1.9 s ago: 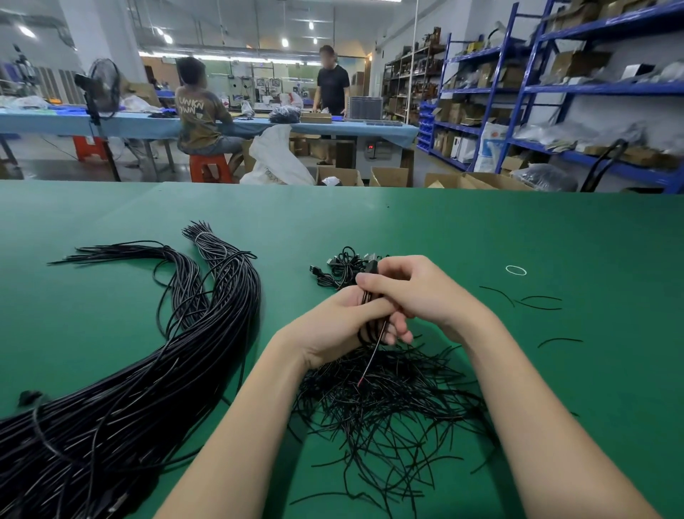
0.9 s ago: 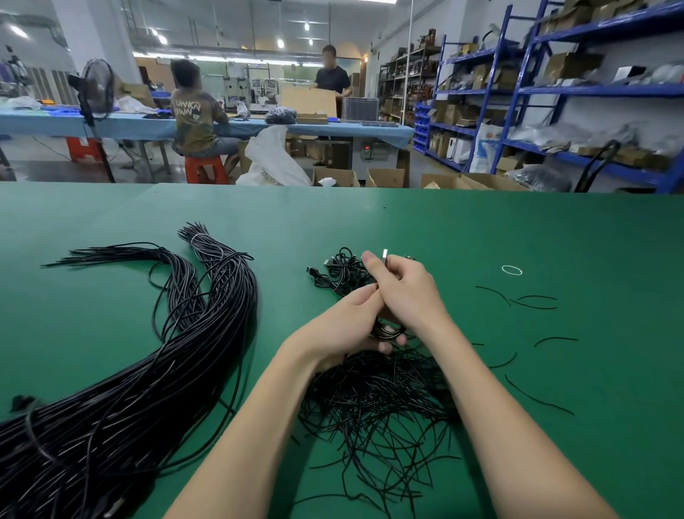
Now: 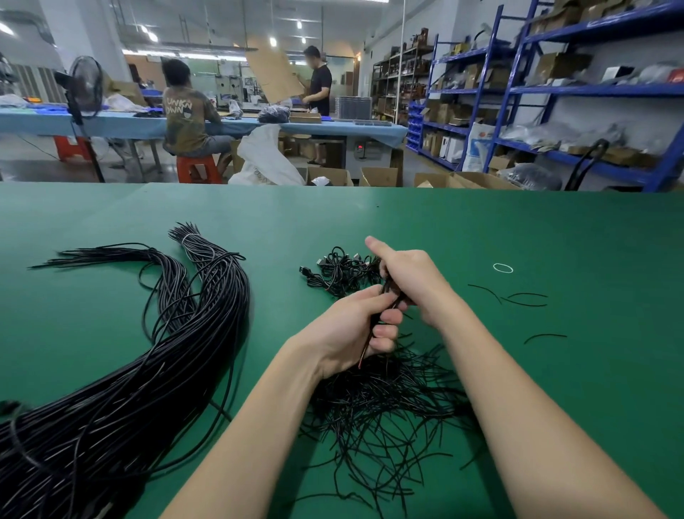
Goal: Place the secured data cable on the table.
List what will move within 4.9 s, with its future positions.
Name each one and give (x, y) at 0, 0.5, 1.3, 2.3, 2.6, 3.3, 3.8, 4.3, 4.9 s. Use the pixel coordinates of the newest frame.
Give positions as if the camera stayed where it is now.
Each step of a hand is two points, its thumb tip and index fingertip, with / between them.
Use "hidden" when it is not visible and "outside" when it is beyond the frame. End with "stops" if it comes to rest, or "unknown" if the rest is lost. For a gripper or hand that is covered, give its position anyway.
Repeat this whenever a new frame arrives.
black USB data cable: (383, 302) (377, 303) (373, 303) (385, 305) (385, 310) (344, 288) stops
short black twist tie: hidden hidden hidden hidden hidden (370, 320) (397, 283) (392, 297) (387, 315)
left hand: (394, 295)/(401, 304) (385, 295)/(396, 306) (382, 298)/(395, 309) (384, 307)/(378, 305) (388, 315)/(383, 312) (351, 287)/(351, 287) stops
right hand: (363, 239)/(382, 273) (383, 278)/(382, 274) (385, 273)/(387, 274) (380, 292)/(379, 291) (380, 297)/(379, 295) (361, 329)/(364, 327) (394, 287)/(395, 284) (390, 297)/(388, 294) (393, 313)/(387, 316)

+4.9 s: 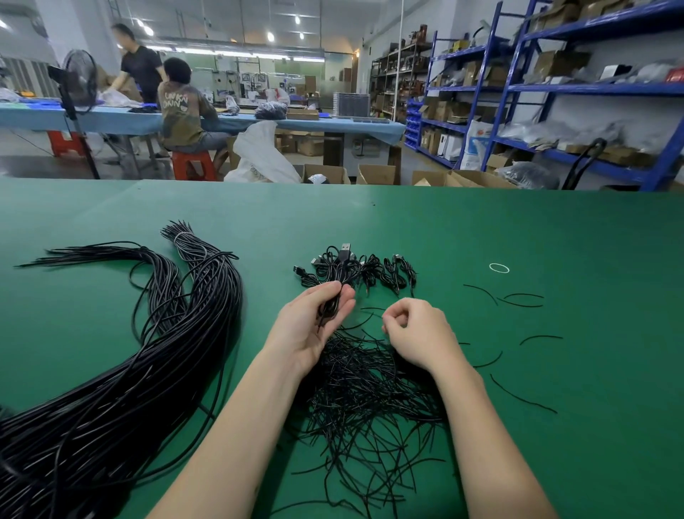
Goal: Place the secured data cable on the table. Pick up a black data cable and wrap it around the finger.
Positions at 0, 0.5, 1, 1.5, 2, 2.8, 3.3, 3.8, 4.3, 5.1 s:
black USB data cable: (336, 289) (350, 285) (354, 283) (353, 283) (352, 274) (371, 296) (375, 302) (399, 345) (376, 299) (364, 293)
short black twist tie: (381, 317) (359, 287) (353, 292) (357, 290) (360, 286) (371, 305) (377, 310) (383, 329) (371, 294) (363, 283)
left hand: (343, 289)/(343, 290) (351, 289)/(349, 288) (348, 292)/(350, 298) (346, 280)/(348, 290) (346, 270)/(349, 279) (367, 289)/(371, 293) (370, 294)/(379, 296) (384, 336)/(387, 335) (375, 295)/(376, 299) (368, 290)/(366, 287)
right hand: (387, 315)/(381, 318) (361, 289)/(357, 291) (359, 296)/(347, 302) (356, 294)/(356, 293) (364, 292)/(357, 293) (371, 310)/(360, 307) (373, 312)/(365, 308) (376, 327)/(378, 326) (371, 283)/(369, 293) (368, 283)/(364, 281)

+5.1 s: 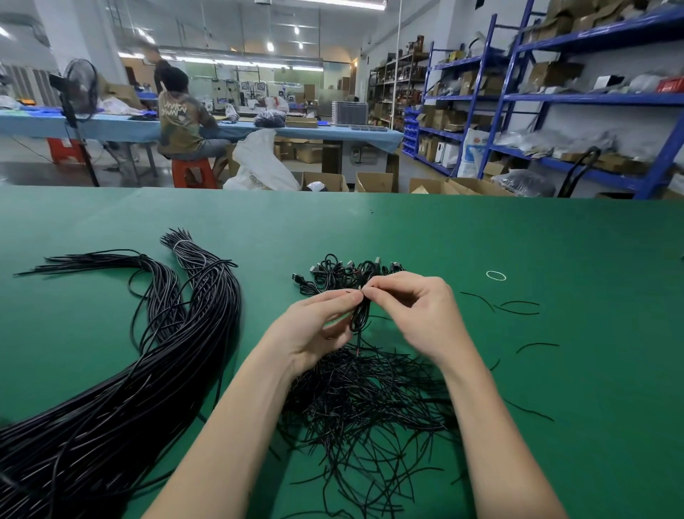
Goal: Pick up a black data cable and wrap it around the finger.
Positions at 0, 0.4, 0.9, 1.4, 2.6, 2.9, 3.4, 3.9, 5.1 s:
black USB data cable: (362, 301) (368, 297) (360, 291) (355, 282) (356, 294) (355, 293) (360, 280) (371, 293) (358, 288)
short black twist tie: (361, 291) (369, 288) (362, 291) (357, 280) (357, 294) (358, 293) (364, 278) (373, 301) (364, 291)
left hand: (366, 298)/(365, 295) (371, 300)/(378, 297) (363, 291)/(360, 278) (357, 285)/(360, 281) (356, 302)/(367, 297) (358, 299)/(362, 285) (360, 286)/(363, 274) (369, 303)/(370, 292) (360, 294)/(353, 282)
right hand: (366, 291)/(363, 289) (373, 288)/(370, 286) (366, 296)/(362, 288) (359, 285)/(355, 278) (361, 295)/(363, 295) (361, 292)/(365, 292) (366, 275)/(367, 285) (375, 304)/(371, 304) (364, 293)/(361, 298)

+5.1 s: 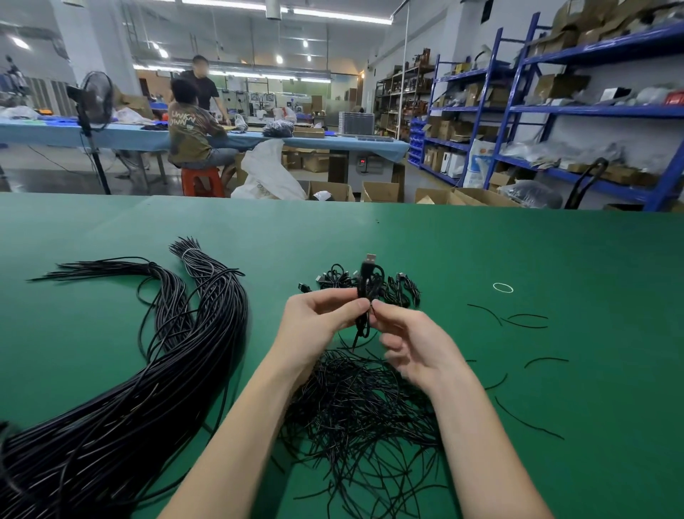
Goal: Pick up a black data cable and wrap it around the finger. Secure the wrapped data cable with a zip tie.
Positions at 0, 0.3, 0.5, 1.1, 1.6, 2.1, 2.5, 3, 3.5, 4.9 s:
black USB data cable: (364, 300) (352, 297) (352, 301) (354, 302) (360, 300) (349, 296) (354, 304) (348, 305) (350, 301) (348, 294)
short black twist tie: (370, 303) (357, 296) (358, 302) (361, 301) (366, 302) (356, 296) (363, 306) (355, 308) (356, 299) (353, 297)
left hand: (366, 306)/(359, 294) (352, 301)/(350, 293) (355, 302)/(352, 294) (355, 305)/(353, 296) (361, 302)/(358, 292) (351, 301)/(346, 292) (358, 307)/(358, 297) (350, 308)/(349, 303) (352, 303)/(350, 295) (347, 297)/(344, 288)
right hand: (370, 305)/(367, 310) (362, 308)/(359, 293) (364, 303)/(363, 305) (366, 319)/(364, 298) (365, 303)/(364, 309) (357, 308)/(358, 293) (369, 306)/(366, 313) (355, 315)/(359, 311) (360, 299)/(361, 296) (355, 297)/(355, 305)

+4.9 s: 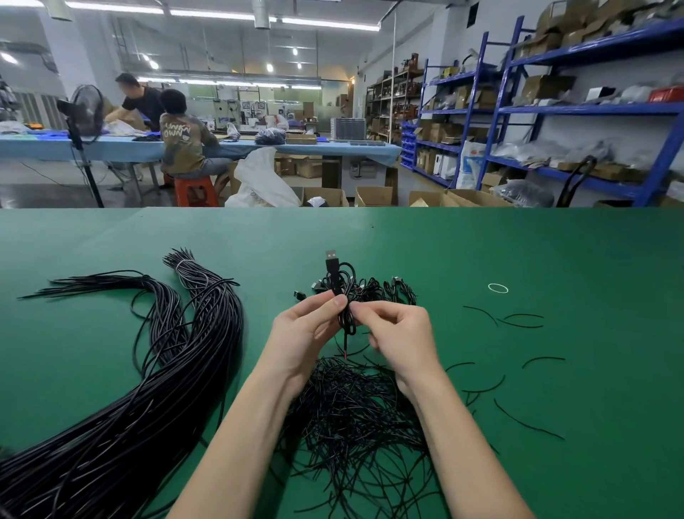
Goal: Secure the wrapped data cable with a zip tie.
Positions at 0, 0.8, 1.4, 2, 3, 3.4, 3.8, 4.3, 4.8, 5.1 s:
black USB data cable: (343, 301) (330, 291) (366, 307) (392, 294) hidden hidden hidden hidden hidden hidden
short black twist tie: (348, 304) (333, 296) hidden hidden hidden hidden hidden hidden hidden hidden
black USB data cable: hidden hidden hidden hidden hidden (204, 345) (230, 306) (353, 264) (320, 324) (306, 356)
left hand: (343, 304)/(339, 295) (333, 299)/(327, 293) (325, 312)/(328, 312) (331, 314)/(339, 313) unknown
right hand: (351, 303)/(350, 311) (335, 310)/(331, 292) (366, 322)/(368, 314) (391, 301)/(400, 289) (253, 319)/(242, 317) (222, 336)/(198, 339) (241, 302)/(229, 304) (359, 266)/(357, 266) (398, 334)/(387, 316) (293, 395)/(286, 374)

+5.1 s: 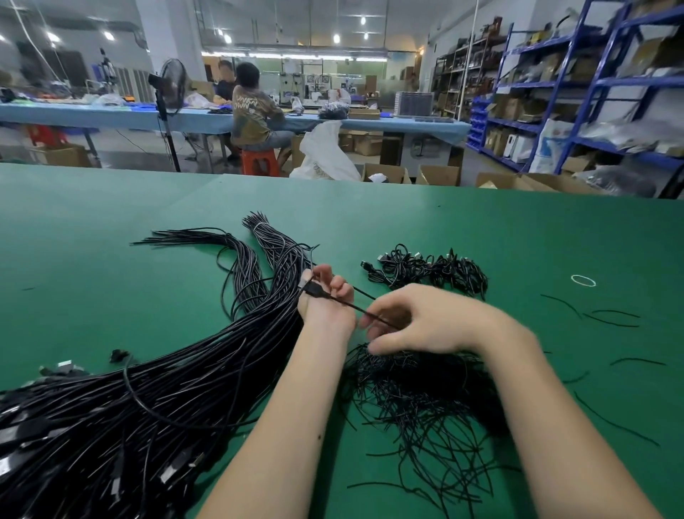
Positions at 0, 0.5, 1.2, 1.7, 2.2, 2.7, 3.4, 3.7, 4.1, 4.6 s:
black USB data cable: (379, 319) (417, 266) (420, 313) (426, 273) (407, 289) (403, 283) (411, 311) (395, 278) (398, 269) (420, 316)
left hand: (313, 268)/(319, 268) (343, 258)/(347, 245) (381, 239)/(448, 257) (420, 257)/(467, 304) (380, 242)/(434, 262) (377, 232)/(432, 244) (414, 263)/(448, 301) (368, 241)/(413, 251) (362, 231)/(414, 230) (423, 260)/(468, 305)
right hand: (369, 351)/(361, 332) (417, 264)/(410, 267) (424, 331)/(431, 357) (436, 248)/(451, 249) (419, 299)/(420, 324) (420, 318)/(420, 318) (440, 287)/(452, 283) (421, 265)/(411, 275) (419, 322)/(450, 365) (455, 305)/(463, 301)

